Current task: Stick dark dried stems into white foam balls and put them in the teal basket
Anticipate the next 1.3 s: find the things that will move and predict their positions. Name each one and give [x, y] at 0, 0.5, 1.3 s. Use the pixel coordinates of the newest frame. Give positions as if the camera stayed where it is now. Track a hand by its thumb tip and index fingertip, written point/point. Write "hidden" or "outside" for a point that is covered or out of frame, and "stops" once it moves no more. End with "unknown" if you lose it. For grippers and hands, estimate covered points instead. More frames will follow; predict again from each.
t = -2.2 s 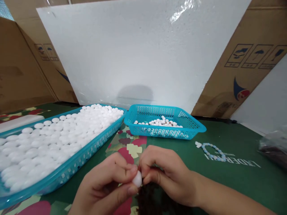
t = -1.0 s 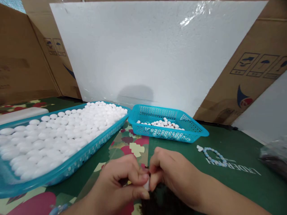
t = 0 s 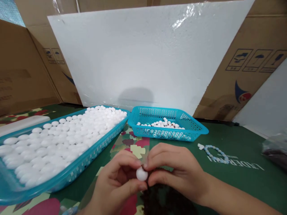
left hand: [148, 184]/[141, 169] [145, 182]/[146, 179] [144, 182]/[149, 179]
right hand: [148, 182]/[145, 178] [142, 178]/[142, 177] [151, 172]/[159, 179]

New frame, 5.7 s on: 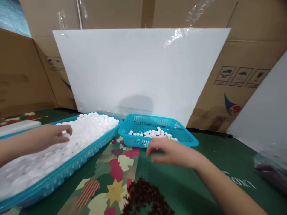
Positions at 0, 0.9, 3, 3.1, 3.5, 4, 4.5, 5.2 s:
white foam ball: hidden [133, 148] hidden [135, 158] [133, 149] [133, 152] [131, 152] [131, 163]
left hand: [73, 139]/[72, 136] [136, 148]/[136, 144] unknown
right hand: [151, 161]/[146, 158] [151, 194]/[137, 198] unknown

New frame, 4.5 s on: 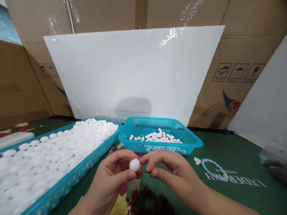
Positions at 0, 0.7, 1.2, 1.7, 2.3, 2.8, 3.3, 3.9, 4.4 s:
white foam ball: [135, 165] [136, 177] [137, 179] [138, 180] [140, 183] [142, 185] [143, 193] [146, 210] [143, 193]
left hand: [140, 171]/[133, 159] [145, 187]/[131, 180] [146, 188]/[132, 188] [146, 190]/[133, 187] [148, 192]/[137, 194] [148, 192]/[140, 203] [147, 203]/[142, 213] outside/[149, 211] [142, 200]/[144, 204]
right hand: [147, 169]/[147, 178] [147, 182]/[148, 190] [146, 177]/[148, 185] [147, 178]/[148, 188] [147, 179]/[149, 191] [145, 178]/[151, 191] [147, 204]/[146, 197] [155, 213]/outside [148, 196]/[148, 199]

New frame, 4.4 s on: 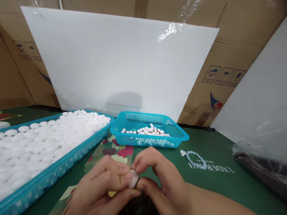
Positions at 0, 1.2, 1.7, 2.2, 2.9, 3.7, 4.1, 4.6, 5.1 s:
white foam ball: hidden hidden hidden hidden [129, 124] [124, 116] hidden hidden hidden
left hand: [131, 186]/[134, 188] [54, 154]/[59, 156] [40, 159]/[61, 164] [36, 157]/[57, 154] [133, 124]/[133, 114] [123, 109]/[124, 114] [122, 113]/[122, 114] [122, 108]/[121, 109] [73, 91]/[76, 91]
right hand: [138, 180]/[137, 183] [150, 121]/[152, 126] unknown

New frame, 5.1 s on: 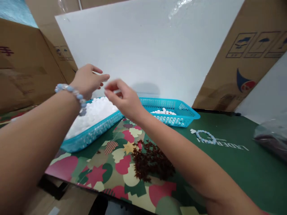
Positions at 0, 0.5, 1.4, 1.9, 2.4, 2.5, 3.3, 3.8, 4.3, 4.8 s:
white foam ball: hidden hidden [110, 117] [143, 88] [134, 82] [134, 83] [146, 94] [149, 98] [151, 96] [154, 94]
left hand: [100, 76]/[101, 77] [84, 122]/[86, 110] [113, 120]/[108, 105] [143, 88]/[141, 81] [136, 82]/[131, 76] [135, 82]/[131, 76] [148, 94]/[146, 86] [150, 100]/[150, 89] [150, 102]/[152, 94] [154, 97]/[157, 84]
right hand: [106, 98]/[101, 99] [101, 154]/[101, 155] [136, 146]/[128, 148] [143, 140]/[137, 143] [141, 136]/[138, 135] [143, 139]/[137, 139] [152, 128]/[147, 125] [157, 113]/[156, 106] [164, 106]/[162, 98] [164, 99]/[168, 93]

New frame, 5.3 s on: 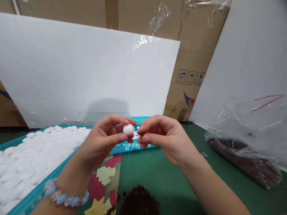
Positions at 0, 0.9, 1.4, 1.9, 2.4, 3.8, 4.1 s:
white foam ball: [129, 130] [131, 133] [131, 134] [132, 135] [132, 136] stops
dark dried stem: [141, 135] [139, 136] [140, 137] [141, 138] [141, 138] [141, 141] [142, 141]
left hand: [130, 134]/[126, 126] [133, 139]/[127, 130] [134, 140]/[130, 131] [133, 143]/[130, 132] [132, 144]/[131, 134] [135, 147]/[138, 137] [134, 144]/[136, 135]
right hand: [139, 140]/[145, 131] [138, 141]/[152, 131] [140, 142]/[152, 130] [140, 143]/[152, 132] [141, 143]/[155, 133] [140, 146]/[154, 133] [139, 144]/[153, 131]

